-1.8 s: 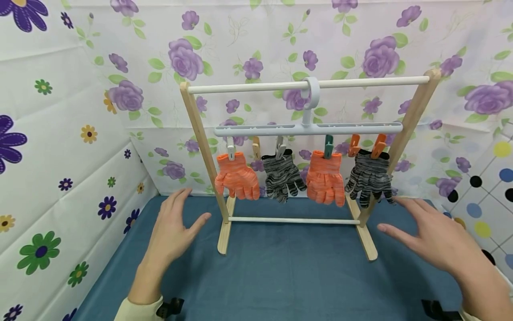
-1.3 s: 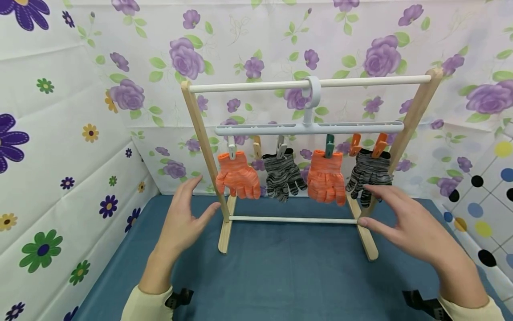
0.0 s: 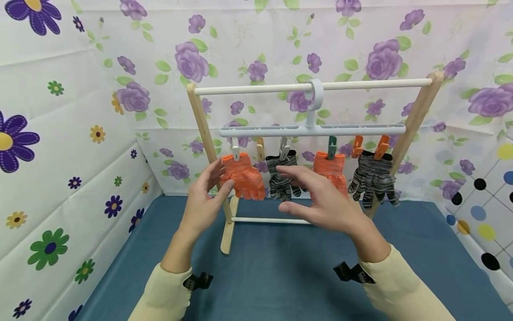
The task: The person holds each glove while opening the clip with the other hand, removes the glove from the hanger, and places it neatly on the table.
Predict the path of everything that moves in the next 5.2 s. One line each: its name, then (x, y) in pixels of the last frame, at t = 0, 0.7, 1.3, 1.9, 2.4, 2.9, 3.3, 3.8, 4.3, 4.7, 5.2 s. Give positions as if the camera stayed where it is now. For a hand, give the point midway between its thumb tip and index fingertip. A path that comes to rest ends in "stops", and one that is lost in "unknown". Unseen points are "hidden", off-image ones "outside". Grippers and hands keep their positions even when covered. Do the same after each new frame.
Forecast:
orange knit glove: (242, 177) (242, 179) (242, 189) (244, 190) (245, 190) (245, 191) (244, 192) (242, 195) (234, 199) (222, 201) (204, 204)
left hand: (226, 170) (230, 167) (232, 171) (233, 173) (232, 174) (232, 175) (231, 177) (228, 179) (220, 183) (208, 185) (190, 188)
right hand: (275, 187) (247, 169) (235, 155) (232, 151) (231, 151) (229, 152) stops

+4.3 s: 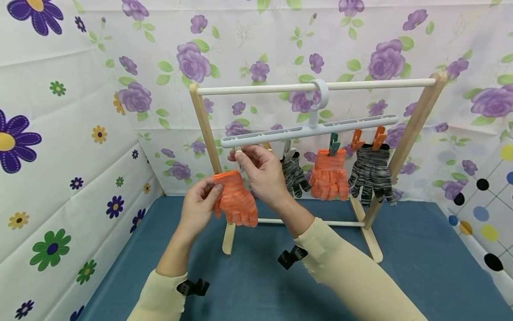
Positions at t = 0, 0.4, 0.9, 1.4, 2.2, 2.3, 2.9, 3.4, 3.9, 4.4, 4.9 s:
orange knit glove: (236, 200) (221, 203) (201, 206) (191, 206) (183, 211) (182, 213) (175, 233) (170, 250) (168, 261) (167, 265) (167, 266)
left hand: (222, 184) (210, 185) (192, 189) (181, 192) (167, 200) (165, 200) (163, 214) (163, 229) (166, 238) (165, 244) (163, 240)
right hand: (233, 153) (233, 154) (232, 156) (235, 154) (241, 174) (243, 179) (260, 206) (275, 219) (284, 224) (286, 225) (288, 222)

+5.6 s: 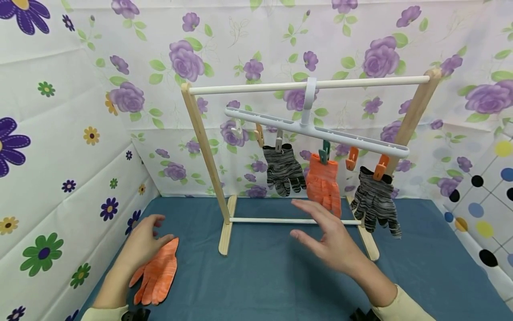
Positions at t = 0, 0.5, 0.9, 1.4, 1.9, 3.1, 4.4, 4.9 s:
black and gray knit glove: (283, 169) (283, 169) (283, 169) (283, 169) (283, 169) (284, 165) (280, 178) (282, 185)
left hand: (170, 225) (183, 214) (199, 206) (219, 193) (233, 182) (267, 151) (268, 169) (271, 175)
right hand: (288, 215) (292, 206) (294, 201) (295, 191) (291, 178) (285, 171) (286, 159) (284, 152)

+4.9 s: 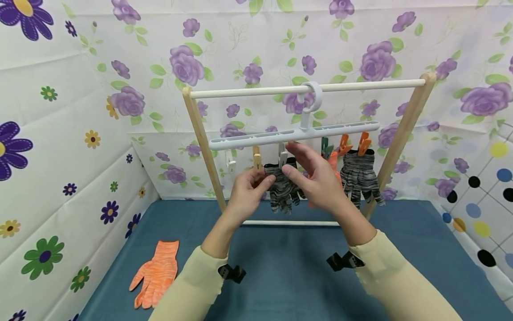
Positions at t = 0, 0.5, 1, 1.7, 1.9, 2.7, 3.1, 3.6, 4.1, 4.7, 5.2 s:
black and gray knit glove: (283, 187) (286, 190) (287, 193) (288, 194) (288, 195) (285, 200) (280, 205) (269, 213) (257, 220) (241, 230) (228, 240)
left hand: (271, 177) (272, 180) (271, 180) (272, 179) (273, 179) (270, 186) (265, 193) (255, 200) (244, 206) (230, 213) (216, 223)

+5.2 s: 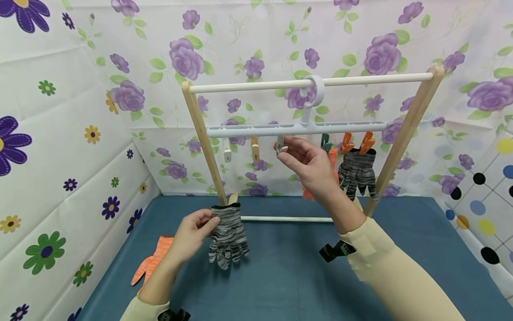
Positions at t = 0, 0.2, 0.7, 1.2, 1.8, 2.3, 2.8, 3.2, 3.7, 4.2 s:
black and gray knit glove: (228, 235) (222, 236) (211, 238) (203, 246) (206, 252) (207, 256) stops
left hand: (217, 219) (212, 220) (200, 222) (196, 227) (199, 230) (198, 234) (198, 235) (197, 232) (205, 226) (221, 216)
right hand: (279, 148) (279, 151) (281, 164) (286, 178) (294, 198) (300, 210) (309, 214) (318, 211) (329, 205) (336, 197)

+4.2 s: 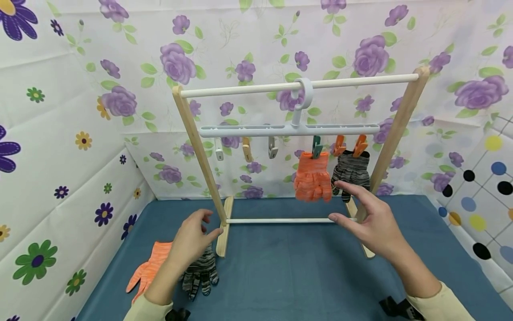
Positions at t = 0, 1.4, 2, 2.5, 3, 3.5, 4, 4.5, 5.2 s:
orange knit glove: (313, 177) (313, 177) (313, 177) (317, 178) (314, 186) (312, 190) (315, 191) (312, 194) (311, 195)
left hand: (216, 220) (272, 185) (295, 165) (303, 162) (303, 166) (303, 170) stops
right hand: (329, 198) (332, 177) (332, 172) (327, 166) (319, 161) (315, 156) (312, 149) (308, 146) (308, 146)

